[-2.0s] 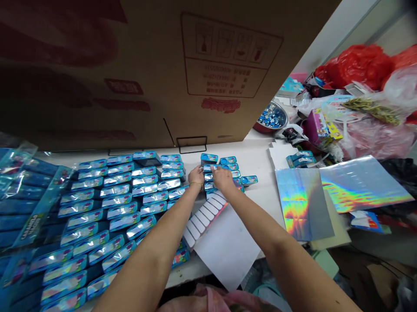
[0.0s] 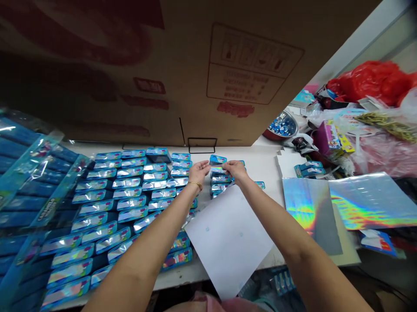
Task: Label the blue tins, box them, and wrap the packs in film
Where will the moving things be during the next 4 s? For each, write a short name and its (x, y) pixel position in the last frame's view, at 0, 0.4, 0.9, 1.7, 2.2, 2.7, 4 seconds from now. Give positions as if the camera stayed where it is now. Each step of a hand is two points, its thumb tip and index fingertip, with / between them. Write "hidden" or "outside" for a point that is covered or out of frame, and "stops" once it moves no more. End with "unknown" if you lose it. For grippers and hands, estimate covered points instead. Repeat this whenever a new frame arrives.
white label backing sheet: (229, 241) (229, 241) (229, 241) (262, 255) (311, 267) (314, 255) (306, 240)
blue tin: hidden hidden hidden (220, 251) (220, 251) (228, 249) (214, 252)
holographic label strip: (216, 166) (215, 158) (216, 156) (219, 159) (219, 159) (219, 159) hidden
left hand: (212, 165)/(209, 161) (208, 155)/(207, 150) (208, 156)/(208, 151) (225, 185)/(220, 169) (236, 229)/(231, 206) (244, 249)/(233, 218) (233, 180)/(230, 164)
right hand: (221, 165)/(223, 167) (223, 158)/(220, 160) (224, 159)/(222, 158) (282, 201)/(277, 204) (344, 236)/(337, 235) (342, 228)/(336, 227) (344, 233)/(338, 231)

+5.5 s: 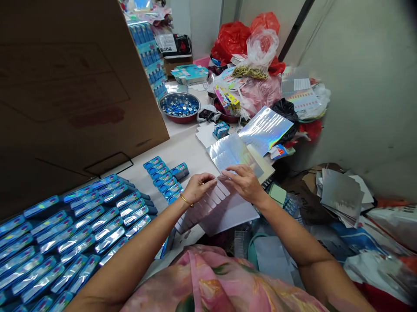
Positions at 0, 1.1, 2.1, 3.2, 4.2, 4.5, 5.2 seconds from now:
white label backing sheet: (218, 208) (222, 217) (219, 213) stops
holographic label sheet: (231, 154) (231, 154) (231, 154) (231, 154) (232, 167) (229, 158) (232, 148)
holographic label strip: (220, 179) (219, 196) (179, 208) (180, 203) (184, 198) hidden hidden
left hand: (218, 181)/(217, 182) (207, 203)/(206, 194) (175, 215)/(171, 211) (172, 211)/(171, 207) (161, 219)/(158, 222) (195, 173)/(192, 166) (219, 140)/(207, 128)
right hand: (229, 181)/(222, 175) (227, 189)/(225, 191) (184, 202)/(187, 201) (194, 198)/(189, 199) (216, 143)/(216, 144) (218, 138)/(219, 140) (233, 132)/(232, 134)

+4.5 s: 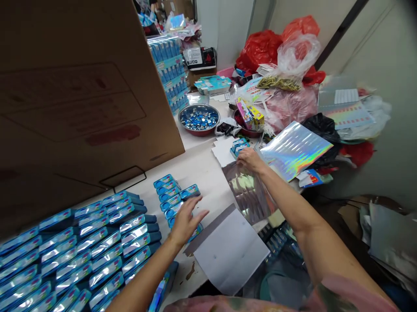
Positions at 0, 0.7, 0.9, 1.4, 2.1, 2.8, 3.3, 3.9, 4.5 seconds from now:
holographic label sheet: (249, 189) (259, 190) (263, 208) (234, 300) (230, 291) (199, 297) (189, 301) (174, 306) (174, 306)
holographic label strip: hidden hidden hidden hidden hidden hidden (180, 240) (165, 239) (165, 238)
left hand: (206, 211)/(203, 198) (239, 172)/(225, 153) (232, 175)/(236, 158) (201, 201)/(203, 195) (196, 238)/(193, 233) (183, 240)/(182, 243) (179, 238)/(179, 241) (155, 243)/(166, 236) (153, 238)/(159, 233)
right hand: (237, 161)/(238, 163) (259, 164)/(256, 165) (258, 168)/(255, 169) (242, 207)/(248, 181) (207, 213)/(215, 205) (189, 245)/(184, 244) (187, 248)/(182, 247) (169, 233)/(173, 234) (169, 234)/(171, 234)

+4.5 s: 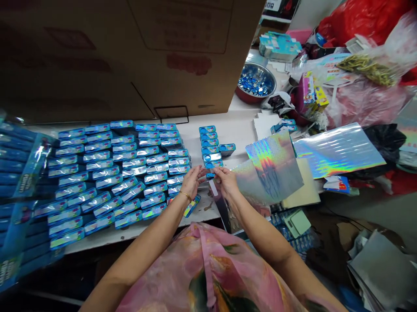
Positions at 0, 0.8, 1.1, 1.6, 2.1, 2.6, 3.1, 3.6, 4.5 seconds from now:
holographic label sheet: (241, 204) (241, 204) (241, 204) (244, 203) (242, 199) (237, 192) (237, 192) (237, 192) (241, 202)
holographic label strip: hidden hidden hidden hidden (218, 176) (211, 164) (209, 164) (210, 165) hidden
left hand: (200, 166)/(201, 167) (204, 173)/(202, 167) (204, 174)/(202, 169) (218, 188)/(218, 185) (218, 177)/(218, 181) (201, 161)/(207, 162) (204, 165)/(201, 160) (203, 166)/(201, 161) (221, 175)/(223, 177)
right hand: (214, 169)/(214, 170) (218, 171)/(217, 172) (217, 175)/(213, 174) (222, 185)/(220, 185) (221, 183)/(217, 180) (219, 162)/(220, 165) (216, 162)/(216, 163) (219, 163)/(218, 160) (224, 176)/(221, 172)

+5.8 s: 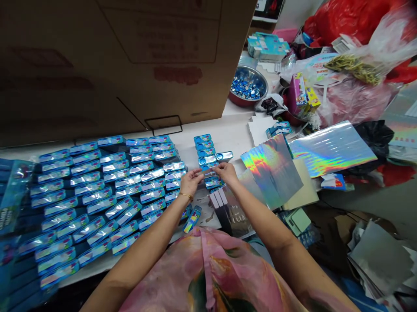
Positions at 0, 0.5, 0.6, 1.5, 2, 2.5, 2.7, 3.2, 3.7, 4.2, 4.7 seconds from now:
holographic label sheet: (238, 206) (238, 206) (238, 206) (241, 213) (235, 208) (232, 203) stops
holographic label strip: hidden hidden hidden hidden hidden hidden hidden (214, 175) (209, 167) (203, 160) (204, 160)
left hand: (205, 174)/(202, 169) (199, 169)/(195, 164) (199, 169)/(197, 164) (222, 189)/(222, 190) (214, 180)/(214, 183) (213, 176)/(212, 179) (213, 176)/(212, 179) (212, 176)/(211, 179) (201, 168)/(203, 168) (195, 163)/(192, 158) (198, 163)/(197, 157)
right hand: (213, 167)/(214, 170) (212, 164)/(212, 166) (212, 165)/(212, 164) (230, 185)/(230, 186) (219, 185)/(214, 181) (216, 179)/(211, 173) (216, 181)/(211, 174) (219, 184)/(215, 180) (218, 163)/(218, 166) (210, 156)/(209, 159) (212, 158)/(210, 156)

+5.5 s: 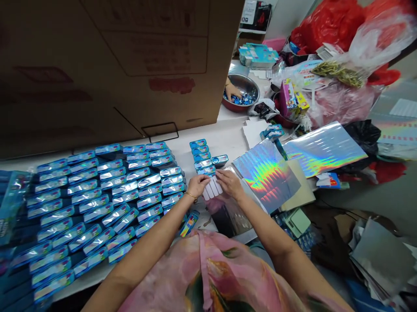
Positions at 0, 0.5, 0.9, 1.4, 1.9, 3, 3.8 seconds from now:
holographic label sheet: (231, 206) (227, 207) (224, 206) (224, 204) (219, 202) (219, 202) (224, 205)
holographic label strip: hidden hidden hidden (209, 178) (203, 169) (197, 157) (201, 155)
left hand: (210, 180)/(211, 180) (207, 179)/(209, 179) (206, 179)/(207, 181) (206, 178)/(207, 180) (195, 169)/(197, 170) (191, 158)/(187, 154) (212, 182)/(210, 183)
right hand: (218, 179)/(213, 173) (211, 177)/(209, 176) (212, 182)/(208, 178) (215, 186)/(211, 185) (210, 164)/(211, 166) (204, 153)/(203, 156) (215, 162)/(209, 160)

